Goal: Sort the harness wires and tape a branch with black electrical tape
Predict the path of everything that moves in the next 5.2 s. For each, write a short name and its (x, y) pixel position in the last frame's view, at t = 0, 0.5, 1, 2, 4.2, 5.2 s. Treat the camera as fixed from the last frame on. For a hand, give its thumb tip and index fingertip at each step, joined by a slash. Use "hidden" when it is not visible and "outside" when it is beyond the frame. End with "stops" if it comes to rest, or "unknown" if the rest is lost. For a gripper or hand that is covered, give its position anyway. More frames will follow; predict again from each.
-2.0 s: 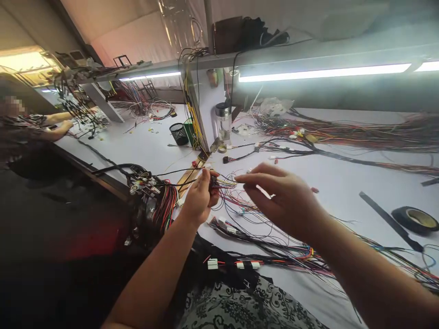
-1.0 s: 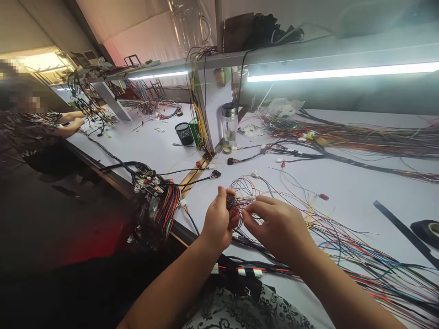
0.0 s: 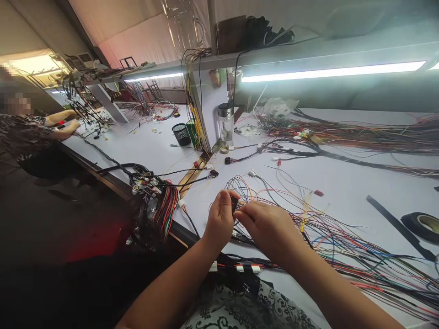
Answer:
multicolored wire harness with connectors: (310, 239) (323, 258) (357, 282) (322, 253) (306, 255) (312, 252)
left hand: (225, 194)/(237, 200) (186, 70)/(191, 71) outside (194, 151)/(189, 150) (175, 139)/(168, 139) (251, 218)/(242, 218)

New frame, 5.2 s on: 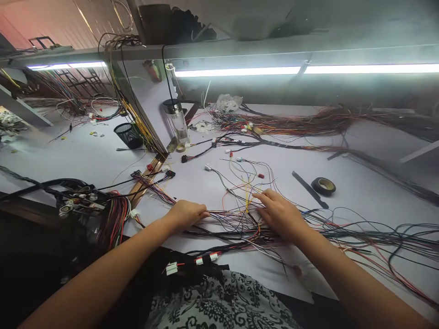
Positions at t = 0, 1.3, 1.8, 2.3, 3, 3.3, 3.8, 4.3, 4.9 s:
multicolored wire harness with connectors: (257, 228) (255, 226) (246, 232) (253, 230) (257, 223) (255, 218) (256, 219) (250, 218) (255, 220)
left hand: (207, 214)/(201, 215) (210, 211)/(201, 214) (210, 216)/(201, 214) (213, 212)/(204, 209) (211, 205)/(205, 202) (211, 205)/(204, 205) (211, 204)/(203, 205) (211, 205)/(205, 205) (206, 197)/(211, 195)
right hand: (259, 208)/(252, 199) (300, 220)/(304, 226) (233, 204)/(218, 200) (246, 196)/(247, 200) (312, 199)/(308, 194) (304, 209)/(301, 207) (268, 209)/(261, 197) (268, 220)/(257, 210) (263, 192)/(264, 191)

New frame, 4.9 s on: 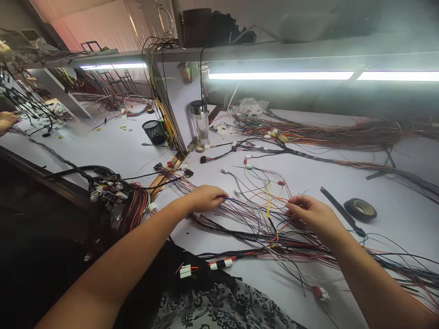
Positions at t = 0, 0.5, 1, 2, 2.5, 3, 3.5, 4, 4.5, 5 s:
multicolored wire harness with connectors: (275, 234) (276, 231) (275, 233) (288, 242) (285, 243) (278, 238) (278, 244) (275, 242) stops
left hand: (224, 200)/(229, 199) (209, 198)/(218, 189) (228, 223)/(227, 219) (190, 202)/(189, 202) (191, 196)/(187, 186) (188, 216)/(187, 207) (178, 225)/(178, 217) (177, 224)/(180, 215) (176, 216)/(187, 216) (175, 215)/(187, 221)
right hand: (287, 205)/(288, 203) (287, 202)/(287, 200) (277, 205)/(277, 202) (222, 244)/(213, 227) (301, 179)/(284, 168) unknown

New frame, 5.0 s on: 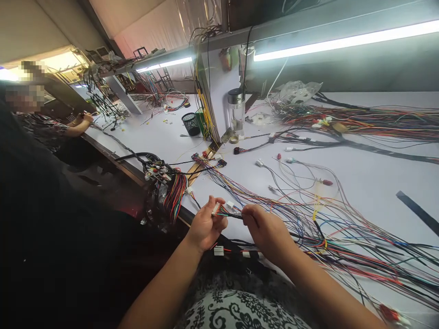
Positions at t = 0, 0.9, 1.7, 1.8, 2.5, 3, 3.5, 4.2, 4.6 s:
multicolored wire harness with connectors: (324, 240) (324, 241) (328, 239) (329, 240) (332, 244) (319, 236) stops
left hand: (212, 196)/(223, 203) (212, 201)/(224, 206) (217, 203)/(228, 210) (217, 203)/(228, 210) (230, 202)/(225, 204) (218, 188)/(210, 197) (214, 214)/(210, 213) (257, 231)/(251, 233) (231, 199)/(240, 186)
right hand: (245, 215)/(243, 217) (232, 219)/(232, 225) (231, 221)/(229, 226) (231, 221)/(229, 226) (240, 219)/(229, 213) (286, 229)/(271, 220) (284, 237)/(274, 229) (273, 247)/(276, 238) (277, 236)/(270, 225)

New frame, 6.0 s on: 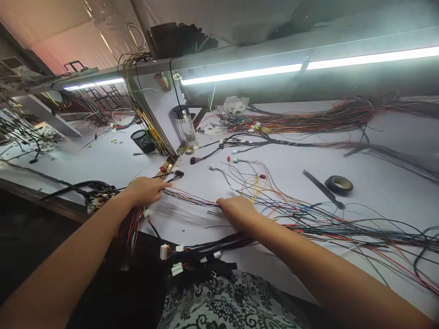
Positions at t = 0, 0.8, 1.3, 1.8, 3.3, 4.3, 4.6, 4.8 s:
multicolored wire harness with connectors: (261, 224) (256, 221) (256, 223) (256, 225) (253, 227) (260, 230) (260, 234) (260, 234)
left hand: (161, 192)/(171, 186) (230, 216)/(229, 212) unknown
right hand: (230, 212)/(225, 210) (257, 218)/(252, 213) unknown

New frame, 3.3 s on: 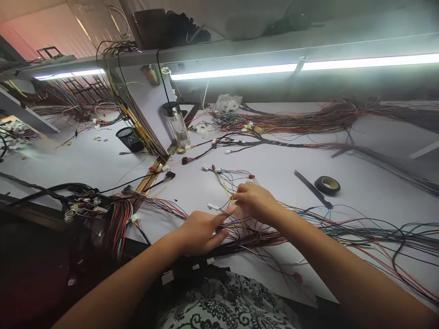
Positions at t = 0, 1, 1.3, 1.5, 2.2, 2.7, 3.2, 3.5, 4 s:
multicolored wire harness with connectors: (247, 230) (254, 233) (254, 237) (254, 237) (250, 238) (259, 238) (256, 235) (253, 236) (248, 237)
left hand: (225, 233)/(234, 208) (229, 233)/(229, 222) (231, 234)/(234, 224) (230, 230)/(234, 222) (215, 198)/(223, 199) (236, 239)/(246, 226) (213, 228)/(219, 225) (205, 211)/(211, 204) (197, 210)/(207, 207)
right hand: (237, 204)/(234, 205) (256, 189)/(250, 184) (244, 221)/(250, 227) (240, 224)/(246, 227) (243, 226)/(243, 227) (247, 192)/(241, 191) (227, 167)/(227, 169) (227, 192)/(228, 198) (219, 223)/(220, 227)

